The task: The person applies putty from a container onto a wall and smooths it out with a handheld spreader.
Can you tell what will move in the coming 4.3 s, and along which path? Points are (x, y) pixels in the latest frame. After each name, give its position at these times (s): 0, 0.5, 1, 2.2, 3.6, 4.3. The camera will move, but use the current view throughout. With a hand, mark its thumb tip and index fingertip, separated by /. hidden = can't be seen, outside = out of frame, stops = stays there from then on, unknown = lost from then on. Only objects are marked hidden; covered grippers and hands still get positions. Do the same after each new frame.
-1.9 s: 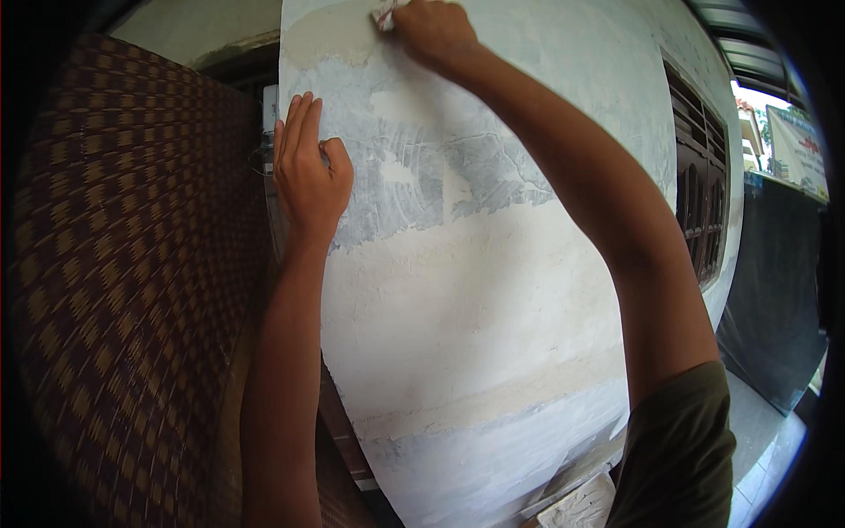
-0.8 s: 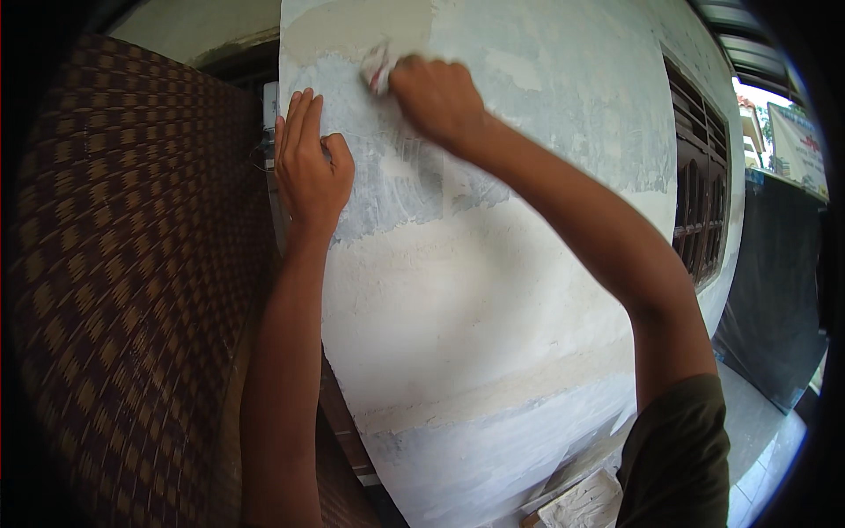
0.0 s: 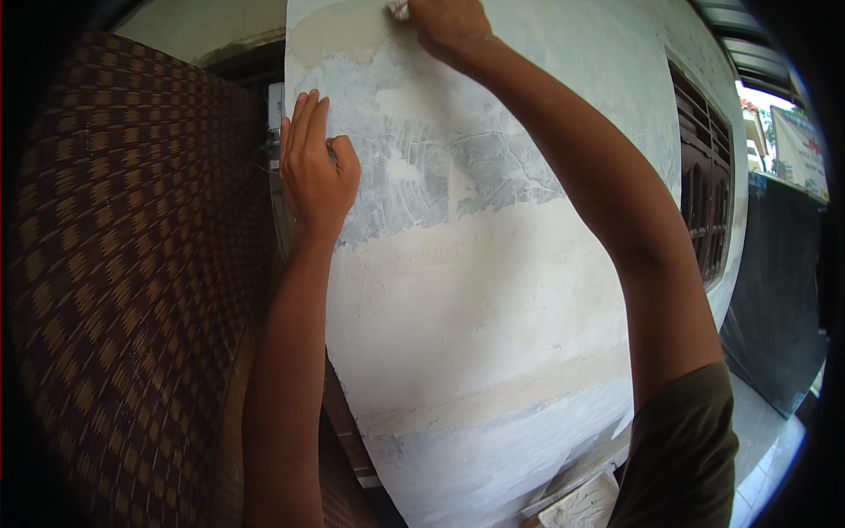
red putty spreader: (400, 9) (411, 3) (414, 4) (635, 363) (596, 521) (559, 524)
right hand: (416, 20)/(419, 23) (424, 17)/(427, 20) (434, 18)/(432, 18) (646, 364)/(635, 370) (598, 520)/(595, 524) (562, 524)/outside

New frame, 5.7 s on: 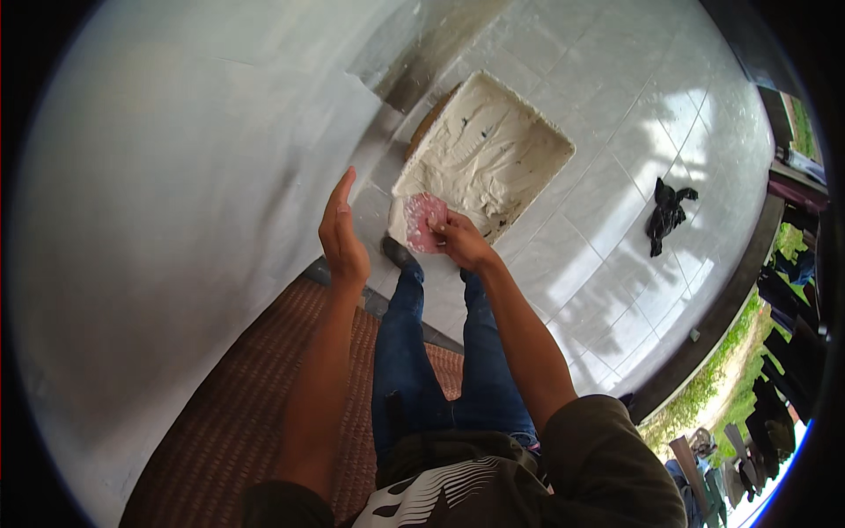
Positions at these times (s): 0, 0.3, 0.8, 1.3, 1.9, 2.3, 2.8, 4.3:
left hand: (341, 207)/(350, 173) (240, 266)/(246, 175) unknown
right hand: (430, 220)/(420, 217) (430, 220)/(410, 201) unknown

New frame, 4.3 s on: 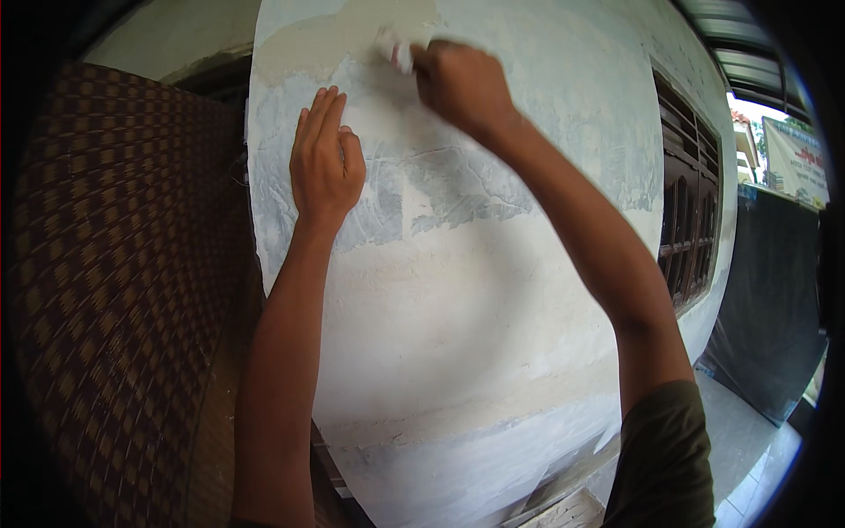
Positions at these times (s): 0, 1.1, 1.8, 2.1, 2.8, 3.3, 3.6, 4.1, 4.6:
red putty spreader: (397, 53) (405, 53) (426, 10) (396, 94) (414, 15) (415, 44) (410, 56) (388, 53) (398, 50)
right hand: (425, 71)/(420, 66) (428, 69)/(425, 66) (433, 23)/(433, 22) (427, 99)/(422, 94) (435, 38)/(433, 36) (439, 67)/(435, 66) (437, 71)/(433, 71) (419, 72)/(414, 71) (430, 70)/(426, 70)

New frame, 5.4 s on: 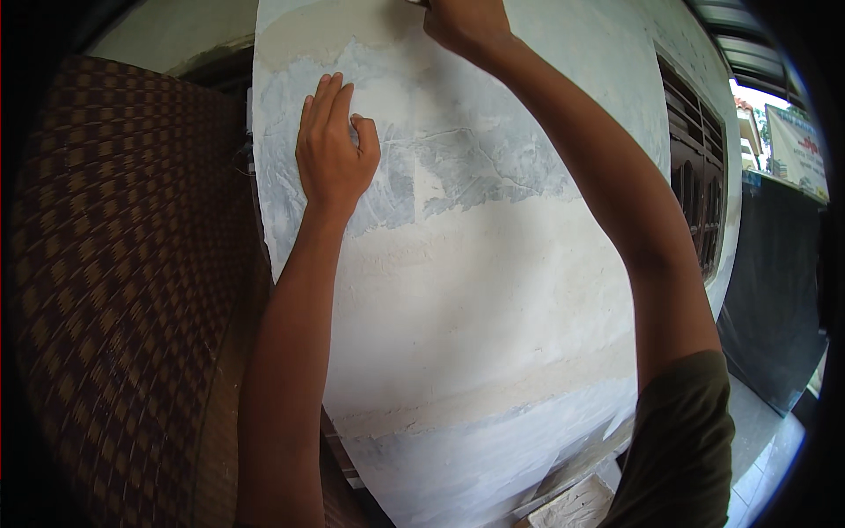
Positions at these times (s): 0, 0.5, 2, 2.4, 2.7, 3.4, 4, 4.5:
red putty spreader: (419, 3) (400, 1) (402, 1) (378, 45) (362, 81) outside (386, 7) (383, 9)
right hand: (428, 14)/(422, 12) (418, 22)/(416, 23) (424, 14)/(425, 16) (422, 8)/(423, 9) (401, 91)/(398, 88) (401, 6)/(397, 5) (406, 20)/(404, 21) (401, 23)/(406, 26)

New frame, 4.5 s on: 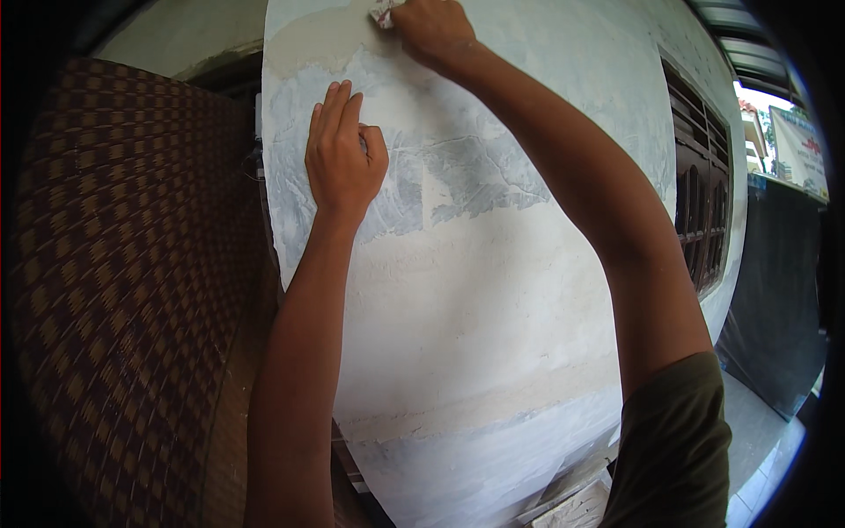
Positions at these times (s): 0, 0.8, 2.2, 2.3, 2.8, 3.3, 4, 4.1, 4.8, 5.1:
red putty spreader: (385, 15) (367, 82) (396, 5) (396, 21) (412, 4) (410, 6) (370, 76) (367, 103) (607, 320) (637, 390)
right hand: (403, 28)/(408, 32) (407, 87)/(402, 83) (414, 15)/(420, 17) (415, 37)/(417, 39) (437, 23)/(438, 23) (432, 15)/(437, 18) (401, 95)/(398, 91) (406, 128)/(402, 124) (615, 329)/(604, 334) (646, 393)/(637, 392)

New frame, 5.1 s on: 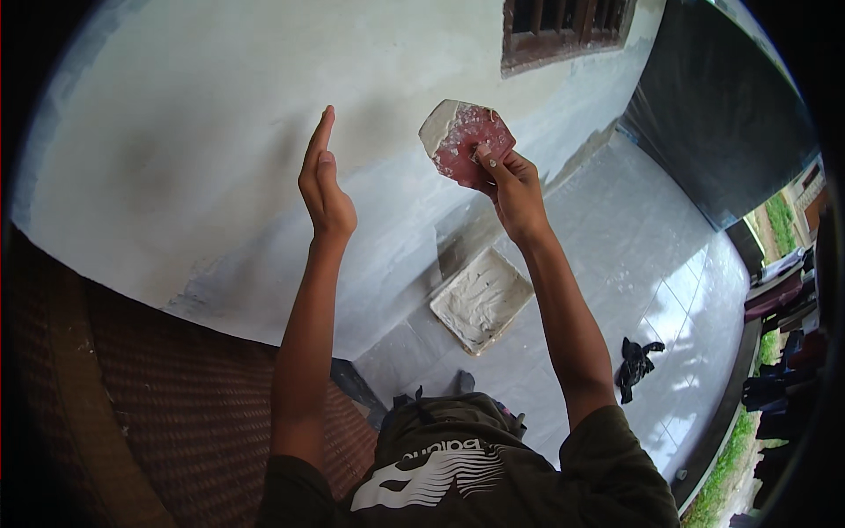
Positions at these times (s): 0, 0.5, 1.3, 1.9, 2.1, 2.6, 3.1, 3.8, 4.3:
red putty spreader: (466, 144) (515, 230) (488, 298) (466, 312) (464, 312) (457, 314) (448, 317) (466, 275) (368, 201)
left hand: (324, 152)/(329, 110) (439, 208)/(444, 187) (436, 273)/(442, 264) unknown
right hand: (481, 148)/(467, 147) (523, 231)/(515, 230) (491, 298)/(489, 299) (466, 313)/(469, 319) (465, 312)/(467, 318) (455, 312)/(456, 318) (449, 316)/(449, 317) (472, 278)/(466, 276) (386, 230)/(379, 219)

